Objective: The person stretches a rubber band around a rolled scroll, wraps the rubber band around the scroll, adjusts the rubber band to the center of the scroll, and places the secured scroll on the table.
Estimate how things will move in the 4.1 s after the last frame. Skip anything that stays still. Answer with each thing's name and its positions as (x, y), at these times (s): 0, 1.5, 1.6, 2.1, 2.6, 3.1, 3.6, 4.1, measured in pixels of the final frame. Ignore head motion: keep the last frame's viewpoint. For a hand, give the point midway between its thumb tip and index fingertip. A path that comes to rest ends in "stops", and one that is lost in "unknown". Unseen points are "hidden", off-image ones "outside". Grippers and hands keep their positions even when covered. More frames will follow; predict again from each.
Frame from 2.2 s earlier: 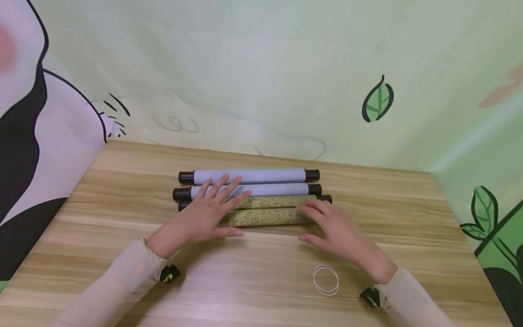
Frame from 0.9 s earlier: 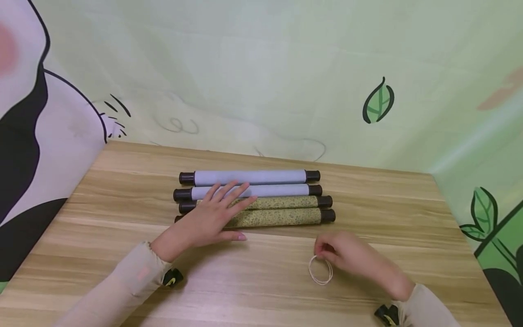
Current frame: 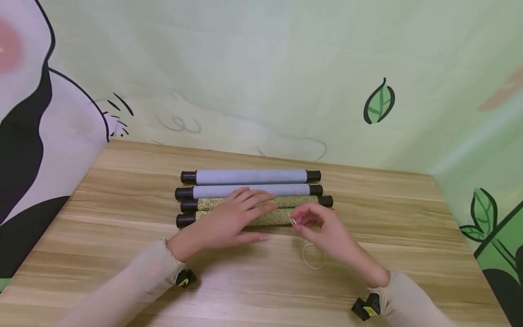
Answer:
gold patterned scroll: (257, 211) (257, 211) (257, 211) (257, 211) (257, 210) (255, 214) (257, 214) (261, 222)
white rubber band: (295, 223) (279, 226) (279, 230) (298, 218) (329, 208) (335, 210) (334, 205) (334, 215)
left hand: (269, 217) (281, 251) (282, 250) (271, 225) (245, 211) (242, 212) (244, 213) (248, 215)
right hand: (288, 219) (268, 211) (268, 215) (284, 211) (312, 202) (318, 203) (320, 196) (314, 197)

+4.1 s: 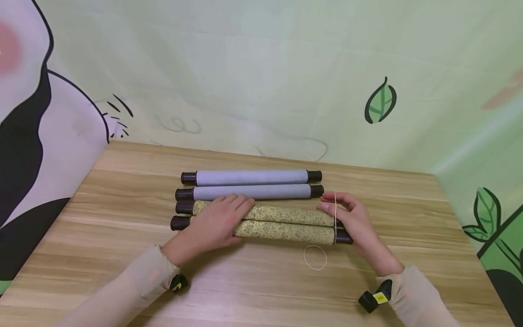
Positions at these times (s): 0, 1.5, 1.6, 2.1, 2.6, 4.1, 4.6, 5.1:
gold patterned scroll: (261, 223) (253, 228) (251, 225) (249, 217) (250, 212) (256, 227) (253, 227) (241, 223)
white rubber band: (335, 216) (330, 228) (327, 226) (331, 221) (337, 217) (332, 240) (327, 243) (315, 241)
left hand: (248, 216) (241, 217) (240, 217) (235, 212) (234, 209) (234, 216) (231, 217) (226, 215)
right hand: (315, 198) (311, 202) (309, 202) (314, 206) (332, 198) (318, 213) (316, 219) (310, 227)

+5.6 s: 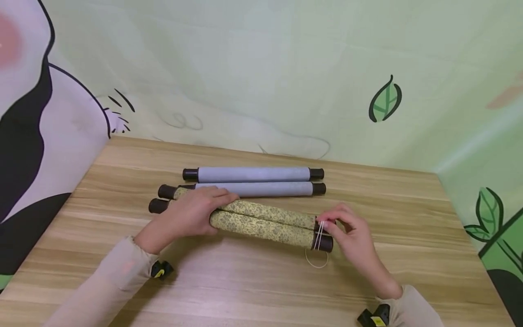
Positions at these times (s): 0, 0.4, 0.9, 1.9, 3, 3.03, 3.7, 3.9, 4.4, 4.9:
gold patterned scroll: (244, 218) (243, 216) (244, 218) (240, 209) (238, 212) (238, 213) (235, 209) (236, 210) (236, 211) (237, 216)
white rubber band: (319, 235) (321, 227) (311, 231) (309, 227) (308, 234) (303, 238) (313, 234) (312, 231) (312, 224) (313, 229)
right hand: (313, 216) (309, 204) (296, 217) (293, 213) (288, 221) (287, 222) (298, 221) (295, 218) stops

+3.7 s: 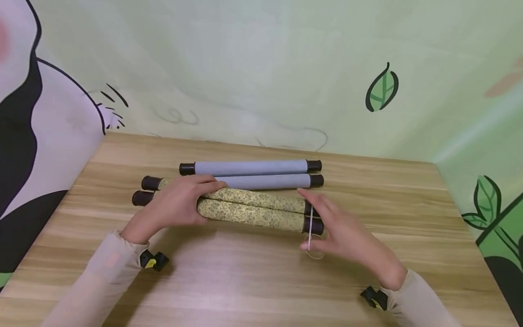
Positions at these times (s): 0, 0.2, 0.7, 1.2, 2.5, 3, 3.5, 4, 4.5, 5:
gold patterned scroll: (232, 203) (233, 204) (233, 205) (235, 211) (238, 210) (238, 208) (247, 210) (256, 208) (264, 208) (258, 208)
white rubber band: (311, 227) (309, 224) (309, 217) (311, 222) (297, 225) (293, 219) (298, 222) (304, 217) (306, 224) (300, 215)
left hand: (219, 200) (218, 200) (218, 201) (222, 204) (229, 204) (227, 202) (234, 204) (242, 204) stops
right hand: (295, 214) (293, 211) (288, 208) (291, 208) (283, 219) (289, 217) (284, 215) (291, 209) stops

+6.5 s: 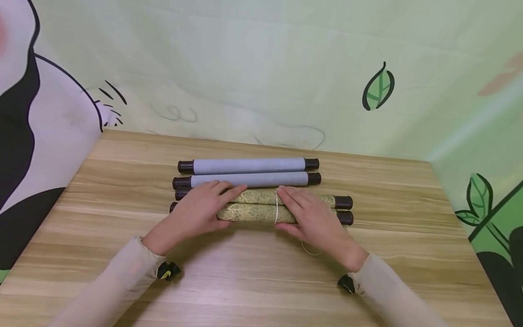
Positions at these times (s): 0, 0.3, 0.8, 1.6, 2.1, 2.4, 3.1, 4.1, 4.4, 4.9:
white rubber band: (276, 206) (277, 213) (262, 204) stops
white rubber band: (312, 248) (312, 248) (312, 248) (312, 248) (312, 248) (312, 248) (312, 244) (289, 234) (285, 235) (283, 237)
left hand: (239, 202) (240, 204) (232, 203) (233, 203) (233, 206) (233, 206) (241, 203) (271, 219) (272, 220) (272, 225)
right hand: (272, 206) (268, 208) (294, 202) (300, 201) (298, 203) (298, 203) (305, 229) (292, 220) (286, 220) (284, 219)

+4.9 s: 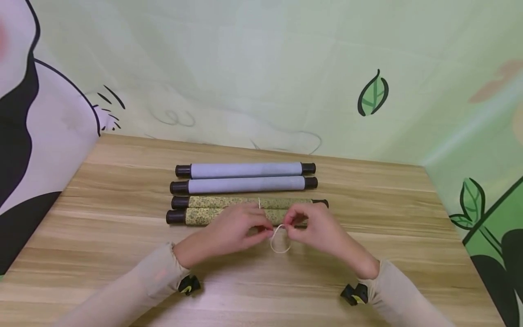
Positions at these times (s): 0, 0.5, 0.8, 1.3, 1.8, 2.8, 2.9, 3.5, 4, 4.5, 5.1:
white rubber band: (280, 239) (279, 238) (279, 240) (281, 243) (285, 229) (308, 214) (309, 214) (311, 213) (311, 213) (312, 212) (323, 196)
left hand: (269, 228) (265, 229) (259, 225) (269, 219) (277, 235) (226, 180) (224, 179) (223, 174) (222, 176) (221, 177) (215, 180)
right hand: (281, 223) (280, 223) (274, 232) (269, 239) (273, 214) (295, 214) (296, 214) (299, 215) (299, 215) (300, 214) (305, 196)

